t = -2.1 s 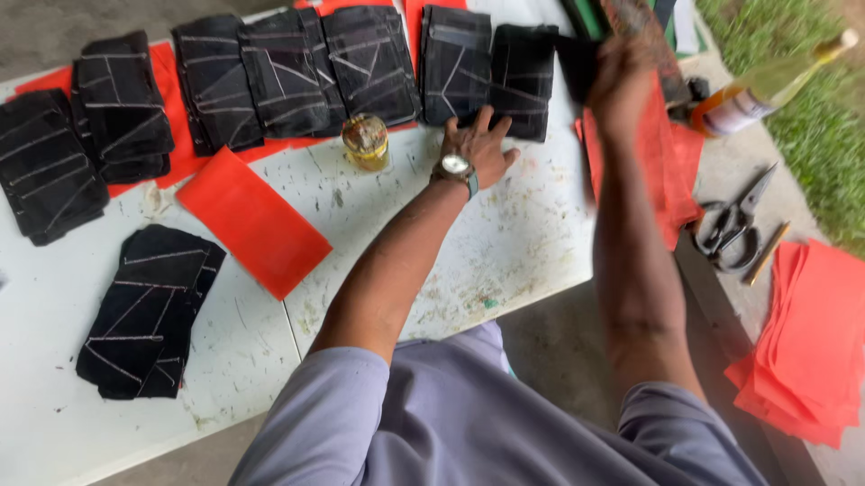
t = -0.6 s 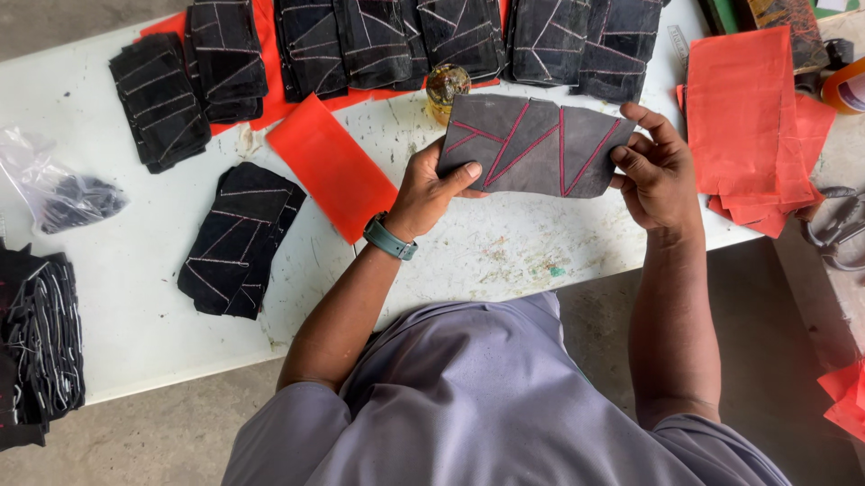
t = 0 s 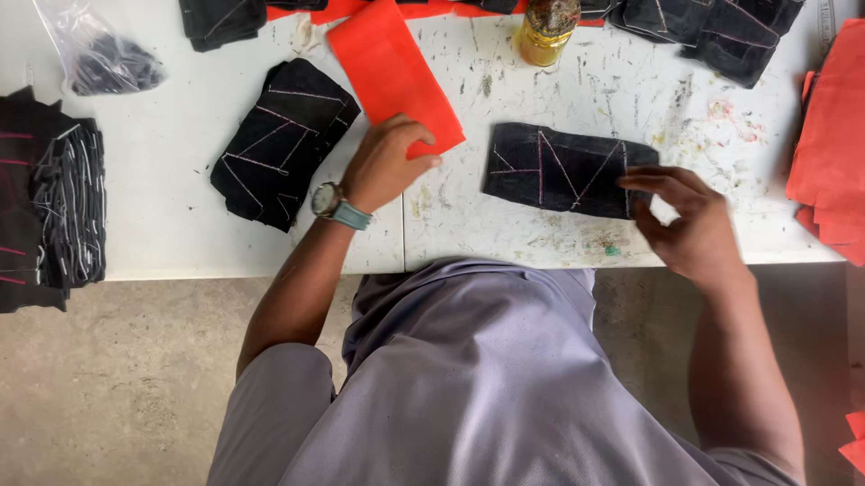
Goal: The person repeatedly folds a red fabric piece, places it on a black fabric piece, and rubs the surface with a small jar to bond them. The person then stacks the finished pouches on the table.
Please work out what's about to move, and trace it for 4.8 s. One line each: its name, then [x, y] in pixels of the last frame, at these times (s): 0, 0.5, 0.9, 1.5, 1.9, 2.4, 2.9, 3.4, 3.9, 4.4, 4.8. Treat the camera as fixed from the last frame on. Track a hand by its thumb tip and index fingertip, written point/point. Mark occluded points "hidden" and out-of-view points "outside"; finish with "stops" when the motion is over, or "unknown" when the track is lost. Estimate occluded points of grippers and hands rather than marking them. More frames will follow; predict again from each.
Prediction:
red rectangular fabric sheet: [393, 77] [393, 77] [393, 77] [394, 75] [391, 78] [393, 80] [362, 83] outside [350, 23] [511, 147] [586, 139]
bright red rectangular fabric sheet: hidden hidden hidden hidden hidden hidden [441, 126] [446, 110] [444, 102] stops
left hand: [435, 159]/[428, 141] [425, 145]/[420, 145] [430, 142]/[426, 138] [441, 146]/[434, 132] [451, 148]/[443, 124] [445, 144]/[439, 113] [295, 58]/[273, 38] outside outside [466, 100]/[506, 40] [445, 82]/[527, 82]
right hand: [640, 204]/[627, 182] [547, 195]/[552, 175] [462, 134]/[465, 103] [467, 145]/[466, 117] [472, 151]/[468, 99] [453, 141]/[468, 96] [493, 128]/[492, 101] [506, 124]/[495, 105] [508, 148]/[524, 104] [697, 184]/[607, 135] [669, 157]/[668, 138]

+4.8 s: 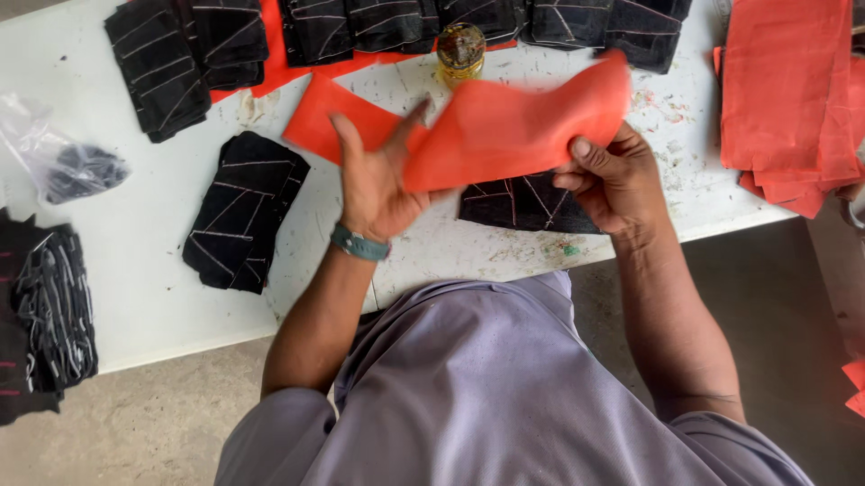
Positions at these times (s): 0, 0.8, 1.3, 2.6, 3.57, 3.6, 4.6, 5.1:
red rectangular fabric sheet: [520, 132] [542, 177] [542, 188] [537, 190] [515, 189] stops
left hand: [343, 117]/[429, 98] [474, 199]/[456, 148] [473, 210]/[451, 160] [469, 213]/[454, 163] [439, 210]/[430, 189] [444, 214]/[439, 193] [458, 252]/[457, 220] [430, 237]/[418, 207]
right hand: [586, 137]/[582, 120] [620, 206]/[623, 194] [606, 221]/[628, 193] [604, 224]/[628, 195] [620, 222]/[637, 201] [610, 226]/[626, 205] [564, 260]/[553, 219] [605, 230]/[609, 202]

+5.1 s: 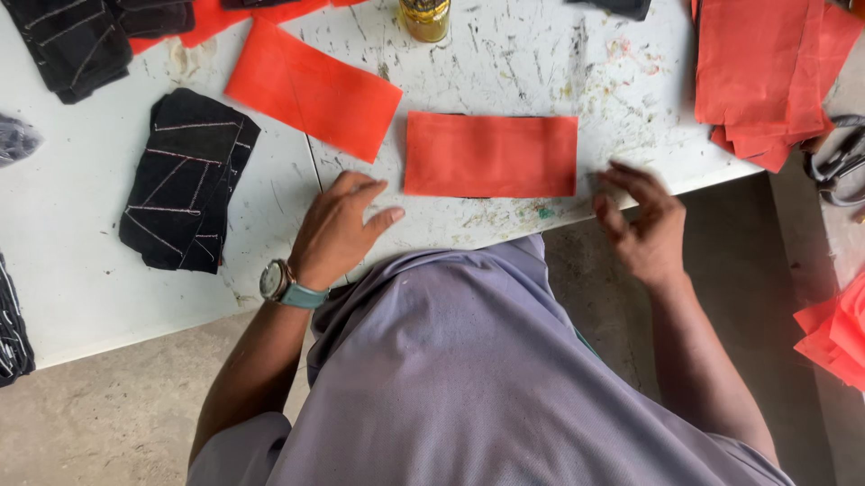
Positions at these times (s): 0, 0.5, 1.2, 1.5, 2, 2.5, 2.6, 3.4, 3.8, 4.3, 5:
red rectangular fabric sheet: [491, 155] [493, 160] [500, 141] [502, 142] [501, 139] [513, 127] [508, 134] [511, 136] [510, 131] [510, 126] [506, 122]
left hand: [403, 210]/[389, 177] [420, 141]/[412, 133] [470, 105]/[458, 101] [471, 104]/[453, 101] [472, 110]/[455, 82] [466, 82]/[445, 68] [447, 102]/[428, 77] [432, 113]/[398, 91] [432, 107]/[396, 95] [432, 100]/[394, 94] [489, 99]/[480, 84]
right hand: [592, 198]/[597, 168] [490, 157]/[483, 123] [520, 113]/[535, 105] [525, 109]/[540, 99] [533, 98]/[553, 65] [482, 148]/[479, 106] [482, 146]/[478, 103] [467, 167]/[457, 115] [447, 180]/[435, 132] [452, 187]/[430, 150] [586, 88]/[607, 56]

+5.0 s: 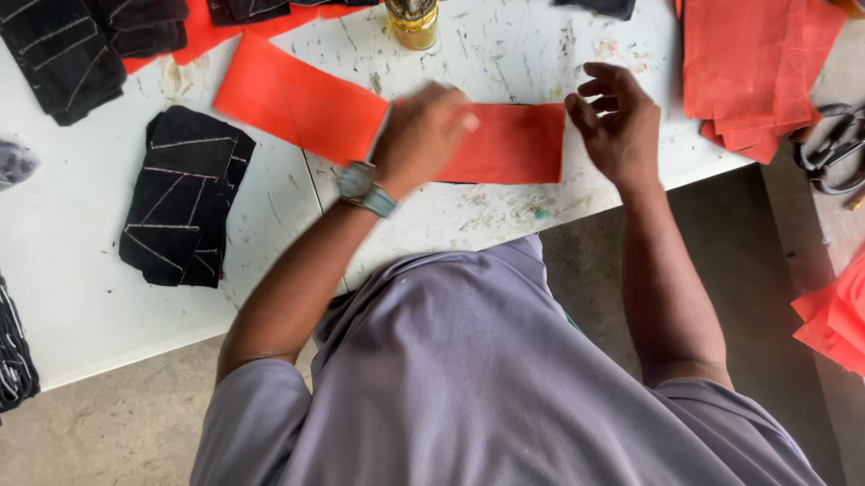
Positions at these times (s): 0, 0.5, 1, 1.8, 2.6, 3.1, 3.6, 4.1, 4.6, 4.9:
red rectangular fabric sheet: [487, 142] [481, 143] [481, 142] [486, 142] [472, 138] [479, 139] [477, 140] [467, 144] stops
left hand: [469, 121]/[460, 108] [517, 167]/[525, 158] [525, 184]/[550, 157] [486, 161]/[493, 144] [474, 158]/[466, 120] [476, 155]/[452, 107] [461, 136]/[459, 103] [455, 130]/[414, 80] [460, 132]/[409, 76] [437, 123]/[396, 79]
right hand: [560, 106]/[578, 76] [564, 112]/[585, 82] [561, 109]/[583, 78] [527, 184]/[518, 154] [487, 162]/[483, 122] [483, 158]/[482, 116] [480, 157]/[473, 109] [472, 148]/[474, 97] [481, 137]/[497, 92] [562, 58]/[574, 19]

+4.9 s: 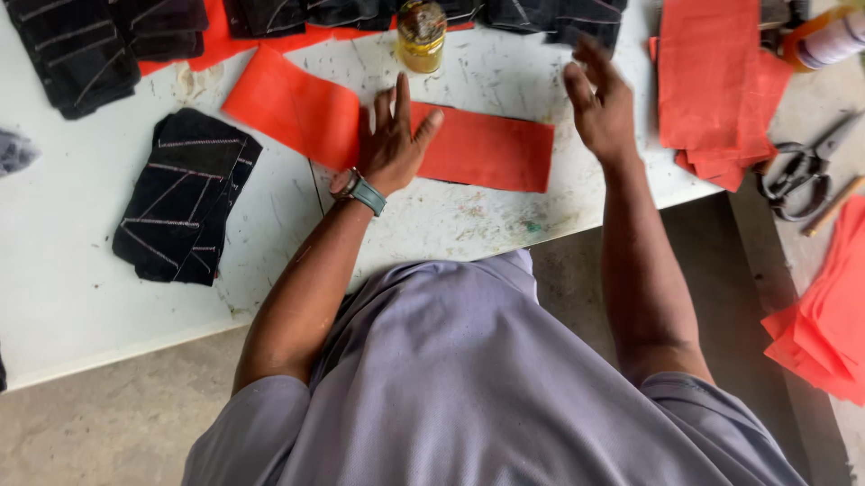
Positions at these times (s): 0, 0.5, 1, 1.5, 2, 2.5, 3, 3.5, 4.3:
red rectangular fabric sheet: [473, 147] [457, 160] [474, 140] [491, 130] [500, 121] [503, 125] [504, 121] [519, 135] [519, 122]
small yellow jar: [420, 38] [454, 35] [520, 73] [585, 46] [565, 64] [577, 84] [595, 94] [610, 92] [618, 66]
left hand: [441, 119]/[401, 73] [433, 187]/[431, 155] [435, 182]/[431, 173] [441, 182]/[436, 176] [526, 164]/[536, 131] [522, 167]/[534, 131] [523, 163]/[536, 127] [503, 166]/[531, 115] [487, 174]/[529, 109]
right hand: [567, 57]/[578, 20] [458, 46]/outside [501, 82]/[520, 19] [558, 76]/[582, 12] [543, 97]/[559, 29] [557, 105]/[575, 46] [575, 130]/[595, 75] [585, 113]/[612, 60] [575, 107]/[601, 43]

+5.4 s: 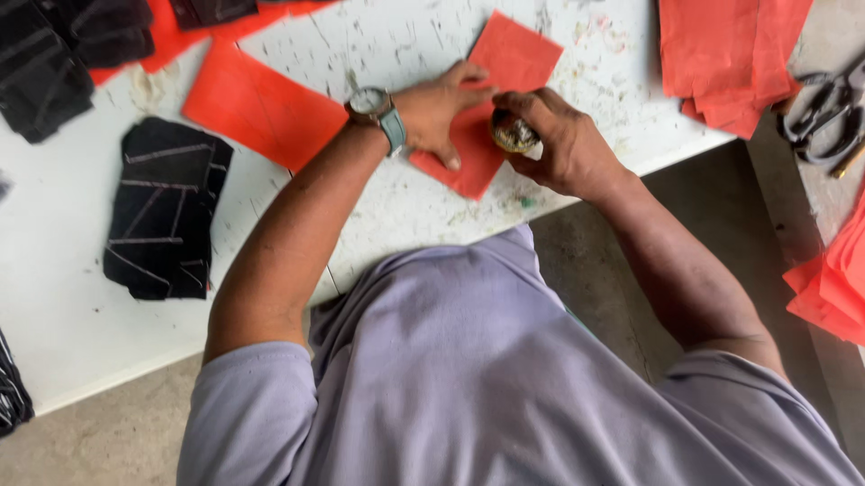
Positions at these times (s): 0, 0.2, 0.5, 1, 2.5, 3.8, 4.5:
black fabric piece with pink stitching: hidden hidden hidden hidden hidden [468, 78] outside
red rectangular fabric sheet: [487, 105] [486, 111] [477, 70] [483, 92] [499, 120] outside hidden
small yellow jar: [515, 131] [554, 25] [542, 64] [532, 150] [474, 187] [564, 34] hidden
left hand: [446, 168]/[491, 85] [458, 176]/[488, 89] [529, 132]/[466, 93] [505, 122]/[471, 84] [475, 140]/[487, 110] [404, 102]/[415, 50] [421, 107]/[405, 40]
right hand: [515, 162]/[506, 101] [534, 59]/[550, 7] [539, 101]/[543, 36] [534, 137]/[537, 79] [490, 186]/[480, 142] [570, 54]/outside [668, 10]/outside

